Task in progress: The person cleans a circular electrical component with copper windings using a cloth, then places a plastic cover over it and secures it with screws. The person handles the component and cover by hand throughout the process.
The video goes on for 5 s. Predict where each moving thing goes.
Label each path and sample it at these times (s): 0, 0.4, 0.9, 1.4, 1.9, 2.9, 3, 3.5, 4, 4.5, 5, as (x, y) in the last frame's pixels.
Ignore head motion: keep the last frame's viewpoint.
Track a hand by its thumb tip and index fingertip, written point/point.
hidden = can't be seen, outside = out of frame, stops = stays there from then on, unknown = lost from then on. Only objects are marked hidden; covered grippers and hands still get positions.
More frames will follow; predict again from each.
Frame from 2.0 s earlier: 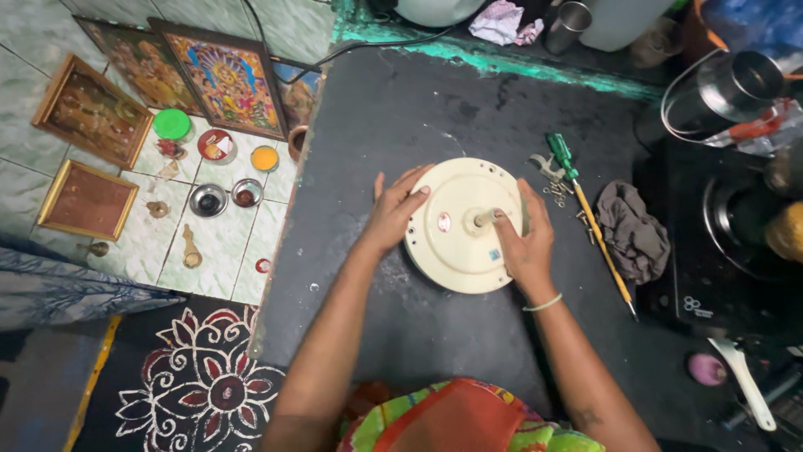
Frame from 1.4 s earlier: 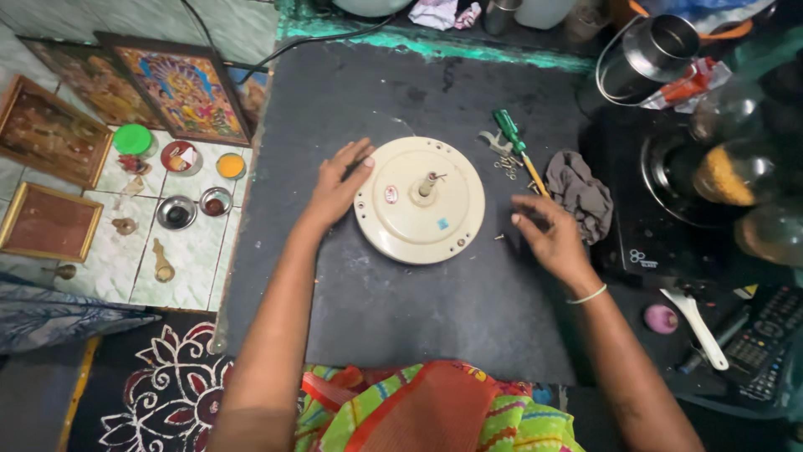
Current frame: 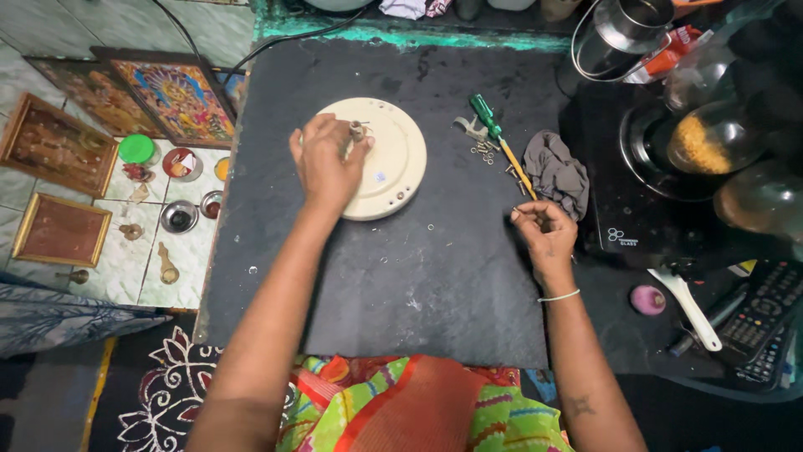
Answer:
small metal screw: (517, 211) (517, 210) (507, 219) (459, 185) (428, 194) (408, 187) stops
small metal washer: (430, 227) (430, 227) (433, 238) (428, 188) (425, 193) hidden hidden hidden hidden hidden hidden
left hand: (371, 143)/(358, 133) (411, 207)/(412, 192) (431, 242)/(430, 238) (427, 192)/(428, 186) (418, 189)/(422, 182) (352, 146)/(333, 114) (356, 150)/(344, 120) (350, 147)/(348, 126) (348, 147)/(349, 130) stops
right hand: (514, 215)/(520, 209) (514, 215)/(520, 206) (503, 225)/(508, 213) (462, 193)/(462, 179) (428, 199)/(432, 189) (412, 192)/(408, 182) (407, 190)/(405, 183) (400, 187)/(401, 179) (398, 188)/(398, 180) (400, 193)/(406, 187) (405, 193)/(399, 183)

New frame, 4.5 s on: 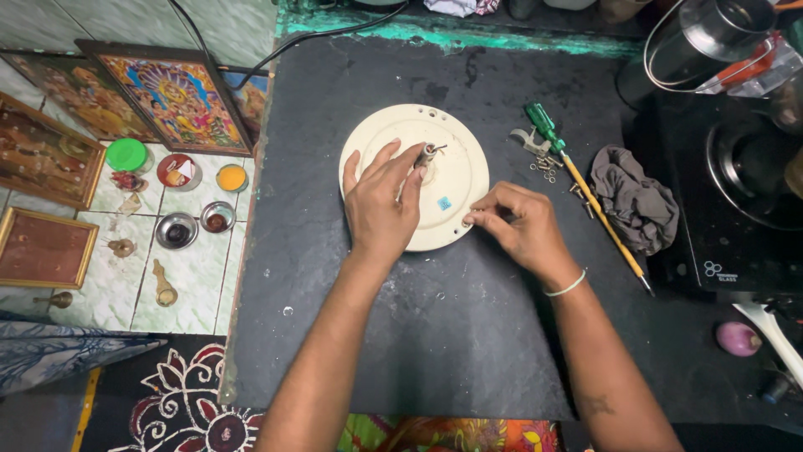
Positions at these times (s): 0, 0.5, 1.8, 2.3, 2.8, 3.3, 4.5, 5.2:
small metal screw: hidden hidden (533, 206) (544, 214) (543, 208) (543, 210) (555, 206) (464, 234)
left hand: (419, 170)/(421, 150) (419, 169)/(419, 150) (525, 215)/(530, 180) (537, 214)/(542, 207) (538, 205)/(536, 191) (538, 206)/(540, 196) (555, 210)/(557, 194) (331, 141)/(310, 121)
right hand: (471, 217)/(477, 210) (479, 219)/(472, 207) (576, 194)/(573, 181) (557, 196)/(560, 192) (546, 198)/(546, 198) (551, 223)/(545, 209) (560, 206)/(561, 195) (474, 246)/(469, 233)

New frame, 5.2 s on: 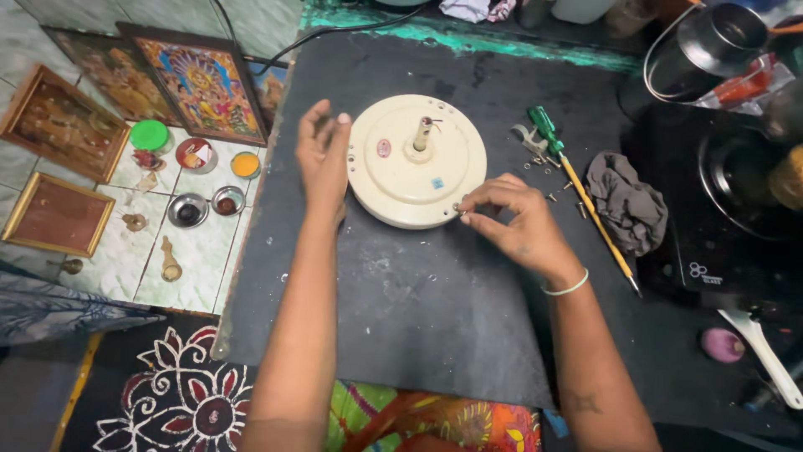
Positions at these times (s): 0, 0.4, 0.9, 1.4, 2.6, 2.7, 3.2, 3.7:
small metal screw: (458, 211) (441, 218) (432, 212) (434, 213) (438, 216) (436, 215) (458, 207) (471, 188)
left hand: (347, 117)/(330, 98) (344, 109)/(353, 99) (344, 109)/(359, 100) (345, 109)/(360, 101) (350, 109)/(370, 107) (350, 109)/(370, 108) (345, 109)/(364, 116) (340, 111)/(362, 132)
right hand: (466, 222)/(463, 209) (450, 226)/(443, 212) (451, 221)/(435, 209) (451, 222)/(437, 209) (444, 223)/(442, 210) (454, 227)/(440, 212) (463, 221)/(462, 204) (480, 205)/(477, 188)

